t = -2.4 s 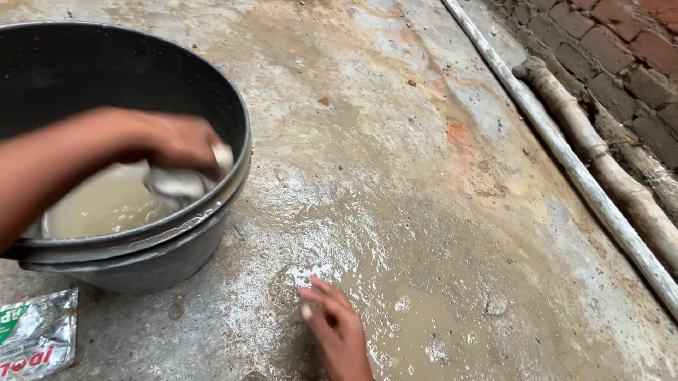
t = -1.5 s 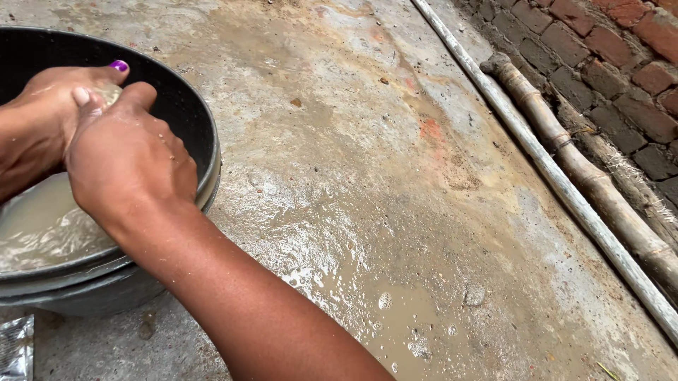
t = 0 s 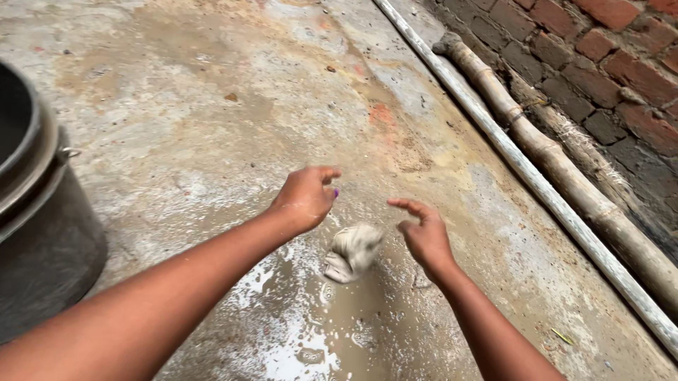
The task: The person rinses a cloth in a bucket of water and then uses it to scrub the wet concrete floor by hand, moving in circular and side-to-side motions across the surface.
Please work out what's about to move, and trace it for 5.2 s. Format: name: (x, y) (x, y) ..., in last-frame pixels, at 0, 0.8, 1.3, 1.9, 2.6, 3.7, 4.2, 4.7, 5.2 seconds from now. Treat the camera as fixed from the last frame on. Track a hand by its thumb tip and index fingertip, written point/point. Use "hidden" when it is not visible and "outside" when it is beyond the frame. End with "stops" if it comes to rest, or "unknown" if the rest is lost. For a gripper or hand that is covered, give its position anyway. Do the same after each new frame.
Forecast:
wet off-white cloth: (354, 252) (353, 246) (375, 246) (401, 245) (350, 231) (309, 247) (354, 246) (356, 292) (331, 268)
left hand: (335, 192)/(336, 174) (327, 264)/(338, 242) (292, 233)/(298, 222) (367, 264)/(368, 241) (343, 243)/(334, 220) (289, 239)/(307, 222) (335, 249)/(348, 229) (327, 303)/(352, 292) (304, 260)/(318, 244)
right hand: (398, 225)/(389, 207) (340, 268)/(344, 238) (241, 314)/(234, 281) (390, 259)/(401, 238) (328, 252)/(330, 242) (318, 256)/(311, 233) (375, 258)/(371, 252) (372, 302)/(374, 297) (352, 289)/(344, 260)

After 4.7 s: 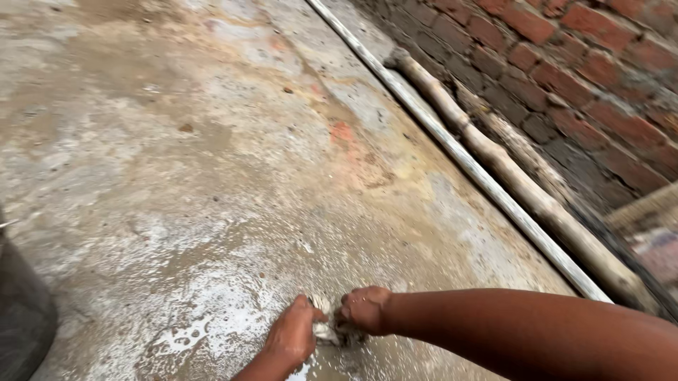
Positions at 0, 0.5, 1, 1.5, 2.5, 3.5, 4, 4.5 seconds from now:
wet off-white cloth: (327, 321) (298, 300) (305, 284) (339, 274) (363, 263) (297, 264) (322, 276) (235, 317)
left hand: (299, 336)/(324, 321) (271, 294)/(285, 275) (291, 280)/(296, 262) (324, 282)/(333, 266) (352, 288)/(369, 263) (299, 271)/(304, 255) (287, 294)/(309, 272) (225, 346)/(210, 306)
right hand: (345, 328)/(347, 322) (323, 320)/(313, 288) (323, 277)/(313, 271) (350, 271)/(341, 247) (384, 266)/(370, 240) (314, 279)/(306, 265) (332, 290)/(317, 282) (262, 332)/(232, 327)

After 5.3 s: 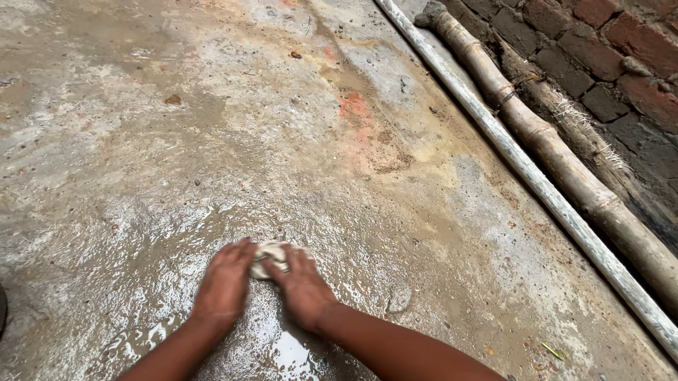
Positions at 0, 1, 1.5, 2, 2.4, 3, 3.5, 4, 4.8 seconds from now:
wet off-white cloth: (267, 260) (334, 268) (234, 265) (174, 277) (263, 251) (290, 257) (195, 284) (244, 271) (297, 261)
left hand: (242, 269)/(255, 249) (306, 279)/(329, 257) (210, 282)/(218, 256) (163, 293)/(123, 259) (243, 271)/(237, 236) (254, 271)/(270, 252) (180, 301)/(169, 272) (218, 292)/(218, 263) (269, 275)/(288, 256)
right hand: (290, 288)/(260, 262) (362, 274)/(347, 257) (246, 249)/(255, 246) (209, 282)/(211, 262) (280, 249)/(287, 240) (321, 263)/(309, 252) (233, 283)/(210, 281) (270, 284)/(261, 282) (323, 281)/(308, 259)

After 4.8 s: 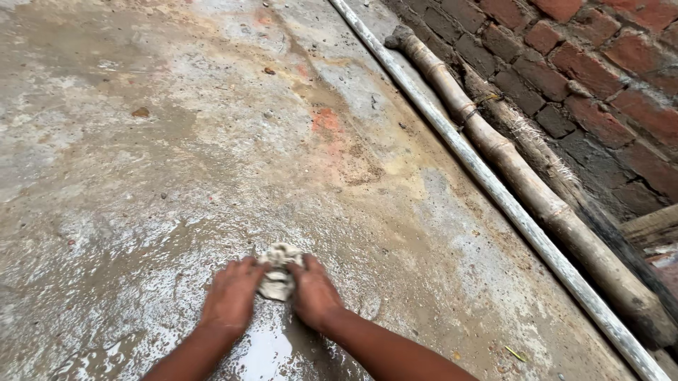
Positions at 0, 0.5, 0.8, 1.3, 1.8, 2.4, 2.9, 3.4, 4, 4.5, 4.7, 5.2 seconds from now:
wet off-white cloth: (278, 271) (184, 274) (232, 262) (280, 267) (178, 288) (287, 264) (248, 262) (199, 280) (306, 275) (217, 267) (189, 280) (283, 263)
left hand: (249, 285)/(269, 266) (155, 283)/(158, 261) (204, 278)/(210, 261) (248, 279)/(262, 265) (153, 294)/(149, 266) (259, 282)/(267, 264) (217, 280)/(218, 259) (167, 285)/(164, 265) (283, 287)/(293, 271) (192, 281)/(185, 254) (161, 297)/(152, 264) (248, 283)/(253, 259)
right hand: (305, 291)/(289, 269) (211, 286)/(208, 287) (258, 265)/(260, 264) (317, 276)/(305, 263) (225, 307)/(204, 298) (329, 267)/(318, 257) (288, 270)/(275, 260) (232, 284)/(240, 279) (353, 287)/(343, 270) (259, 291)/(244, 271) (238, 303)/(217, 285) (314, 268)/(317, 268)

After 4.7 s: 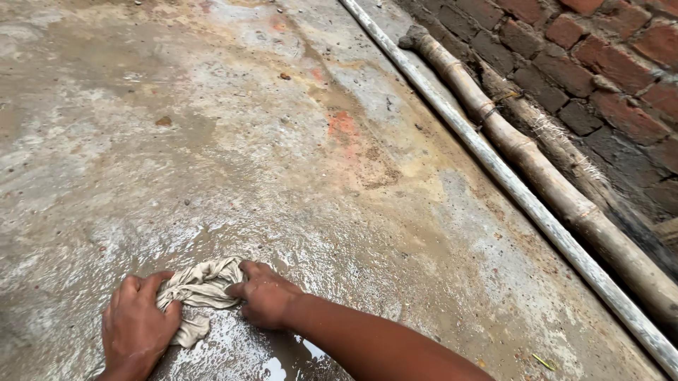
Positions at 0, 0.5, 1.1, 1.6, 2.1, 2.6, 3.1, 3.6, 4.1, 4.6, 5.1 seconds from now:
wet off-white cloth: (202, 288) (293, 269) (189, 301) (233, 272) (293, 258) (193, 294) (267, 280) (224, 275) (268, 268) (239, 268) (274, 272)
left hand: (176, 305)/(166, 272) (260, 290)/(264, 265) (171, 325)/(157, 295) (201, 297)/(207, 274) (270, 276)/(280, 256) (194, 324)/(181, 290) (235, 295)/(261, 256) (196, 290)/(211, 256) (248, 293)/(263, 258) (216, 280)/(236, 253) (266, 296)/(278, 268)
right hand: (250, 310)/(229, 292) (324, 274)/(327, 274) (227, 335)/(210, 311) (274, 282)/(270, 270) (309, 276)/(320, 259) (214, 325)/(206, 298) (273, 297)/(279, 281) (237, 320)/(237, 278) (287, 283)/(293, 262) (272, 287)/(244, 263) (296, 277)/(288, 270)

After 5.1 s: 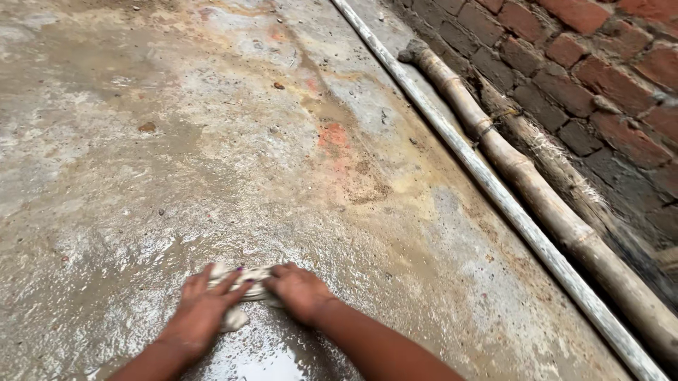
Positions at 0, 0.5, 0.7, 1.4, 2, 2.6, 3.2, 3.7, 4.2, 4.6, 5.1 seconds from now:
wet off-white cloth: (247, 286) (223, 288) (217, 285) (248, 302) (235, 293) (182, 302) (295, 286) (233, 284) (294, 284) (283, 283) (291, 287)
left hand: (234, 312)/(251, 282) (187, 302)/(222, 277) (170, 310)/(211, 285) (224, 319)/(253, 290) (202, 302)/(231, 274) (154, 357)/(164, 299) (258, 324)/(288, 291) (210, 301)/(235, 284) (270, 317)/(294, 296) (262, 298)/(281, 290) (283, 280)/(290, 275)
right hand: (271, 292)/(265, 284) (251, 308)/(231, 274) (229, 308)/(213, 277) (281, 324)/(256, 292) (249, 314)/(249, 283) (199, 322)/(181, 303) (316, 311)/(313, 281) (256, 303)/(246, 281) (343, 312)/(313, 287) (304, 296)/(299, 273) (317, 304)/(312, 289)

